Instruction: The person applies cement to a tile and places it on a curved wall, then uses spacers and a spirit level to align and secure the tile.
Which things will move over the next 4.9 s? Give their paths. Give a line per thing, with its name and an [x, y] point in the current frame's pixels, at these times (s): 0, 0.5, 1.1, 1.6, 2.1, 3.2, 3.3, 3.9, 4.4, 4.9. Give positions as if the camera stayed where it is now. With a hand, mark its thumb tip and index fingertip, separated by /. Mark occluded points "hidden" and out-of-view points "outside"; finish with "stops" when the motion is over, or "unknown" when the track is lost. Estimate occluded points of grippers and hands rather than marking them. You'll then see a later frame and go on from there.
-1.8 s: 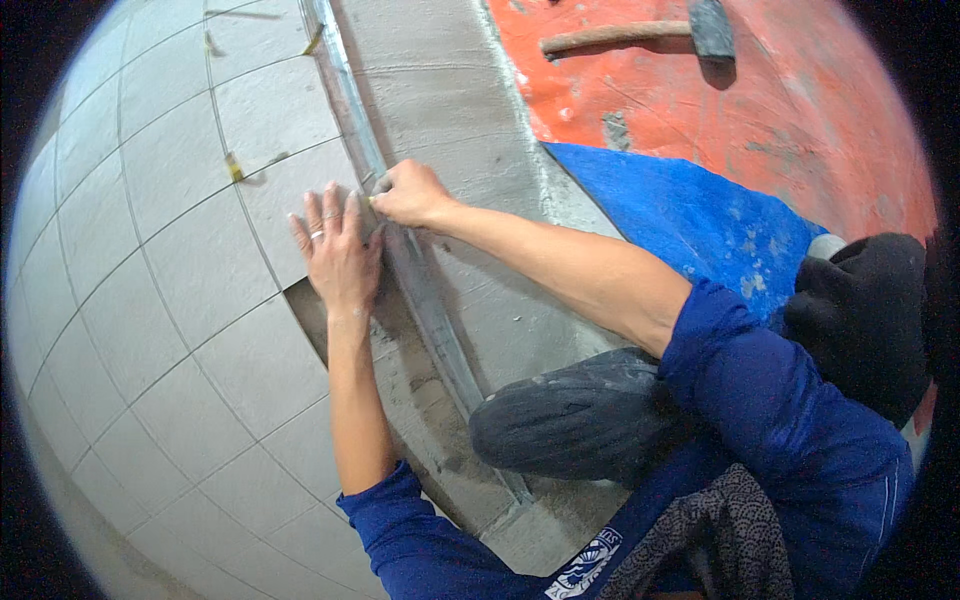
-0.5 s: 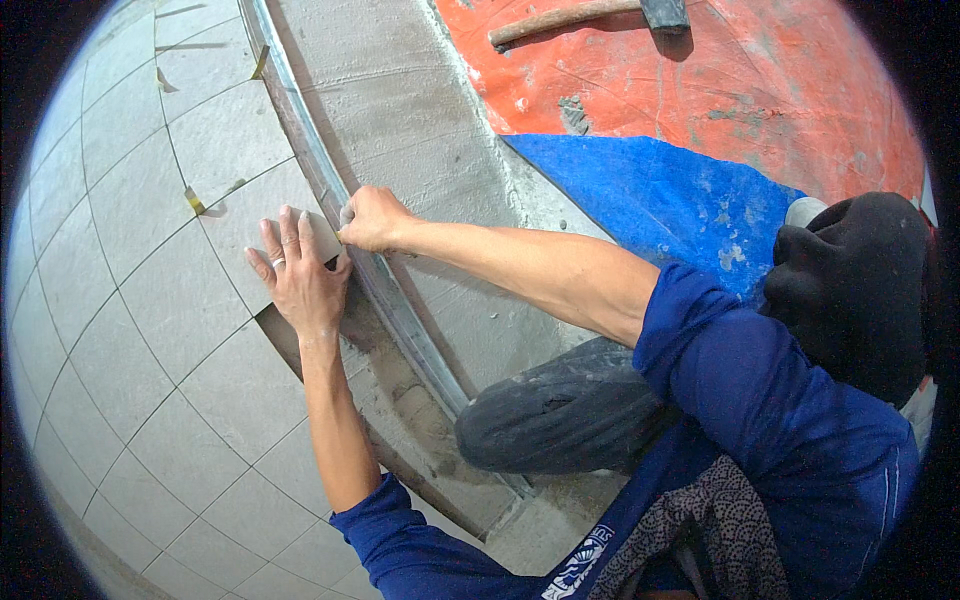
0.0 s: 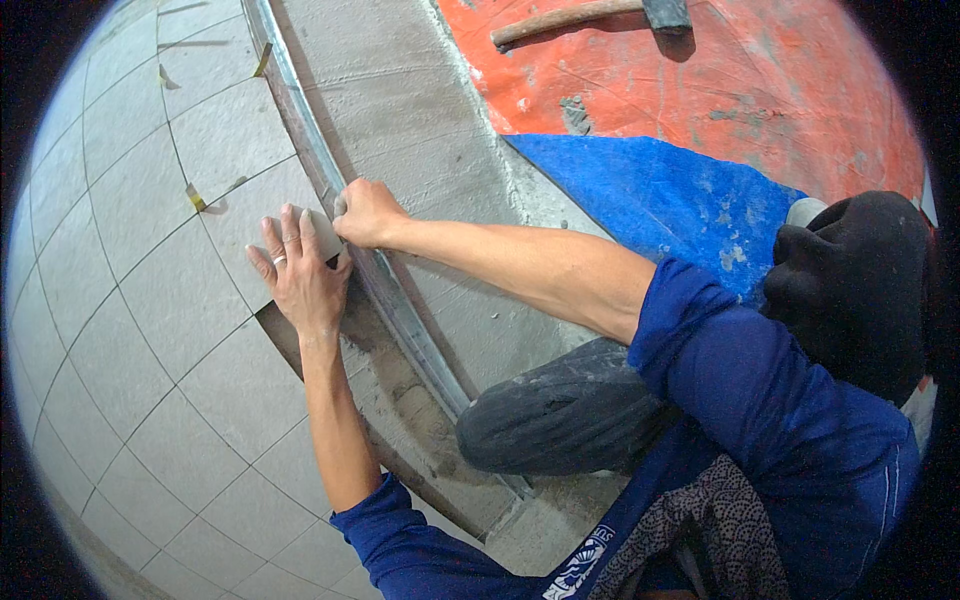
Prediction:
right hand: [341, 225]/[344, 222] [338, 228]/[346, 215] [346, 233]/[342, 210] [355, 226]/[342, 207] [362, 224]/[347, 207] [358, 228]/[341, 225] [357, 228]/[339, 225] [359, 218]/[337, 208] [362, 217]/[342, 206] [370, 223]/[353, 197]

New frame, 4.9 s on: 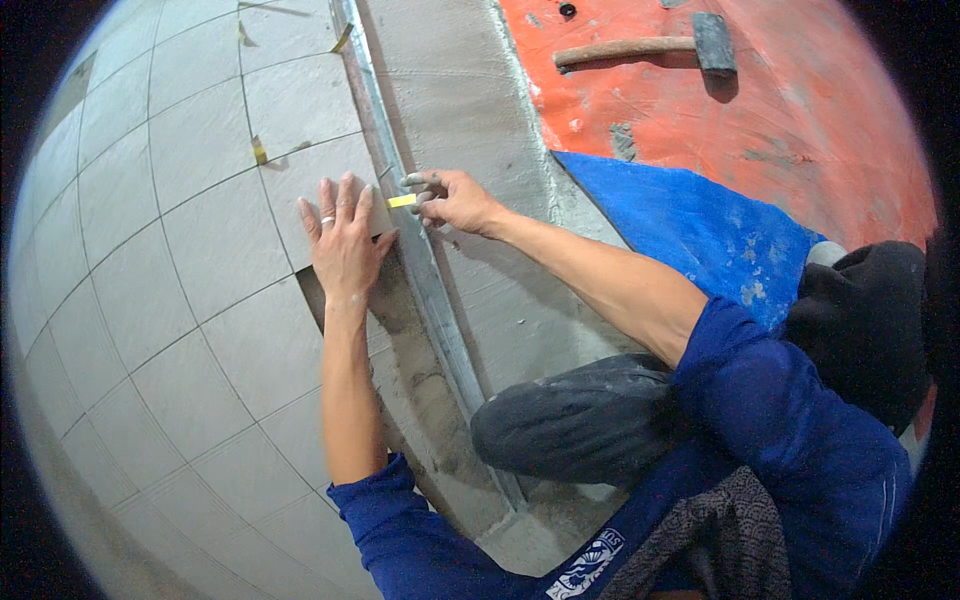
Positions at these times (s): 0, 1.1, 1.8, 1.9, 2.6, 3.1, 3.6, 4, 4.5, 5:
left hand: [391, 236]/[366, 190] [386, 243]/[368, 254] [390, 246]/[373, 255] [392, 250]/[372, 262] [397, 249]/[397, 250] [409, 264]/[422, 268] [354, 268]/[361, 266] [385, 258]/[394, 258] [466, 165]/[479, 188] [399, 199]/[413, 201]
right hand: [419, 210]/[406, 183] [515, 159]/[497, 143] [514, 163]/[497, 147] [514, 162]/[498, 145] [498, 164]/[495, 157] [470, 185]/[464, 170] [437, 180]/[435, 167] [436, 187]/[461, 185] [494, 146]/[493, 144] [471, 135]/[483, 134]

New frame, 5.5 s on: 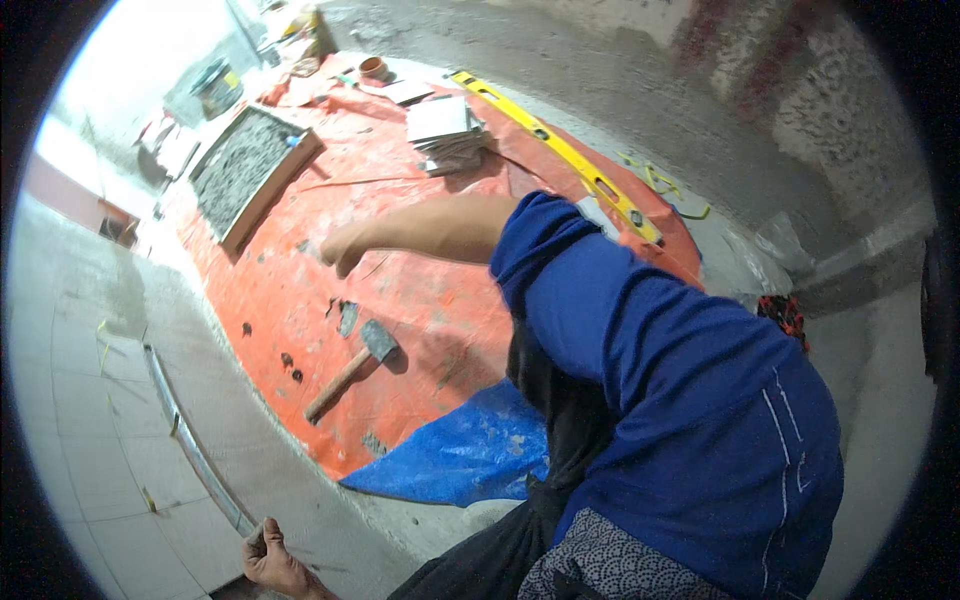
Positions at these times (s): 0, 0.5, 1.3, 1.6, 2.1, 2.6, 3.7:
yellow spirit level: [558, 145] [558, 145] [574, 140] [565, 141] [398, 74] [101, 256] [99, 248]
left hand: [256, 521]/[270, 529] [322, 485]/[335, 505] [340, 483]/[347, 494] [335, 439]/[347, 451] [311, 389]/[312, 403] [334, 439]/[327, 432] [394, 434]/[392, 423]
right hand: [347, 280]/[348, 269] [600, 186]/[601, 179] [602, 162]/[604, 148] [625, 193]/[623, 175] [419, 109]/[402, 105] [108, 354]/[103, 329] [76, 322]/[62, 277]

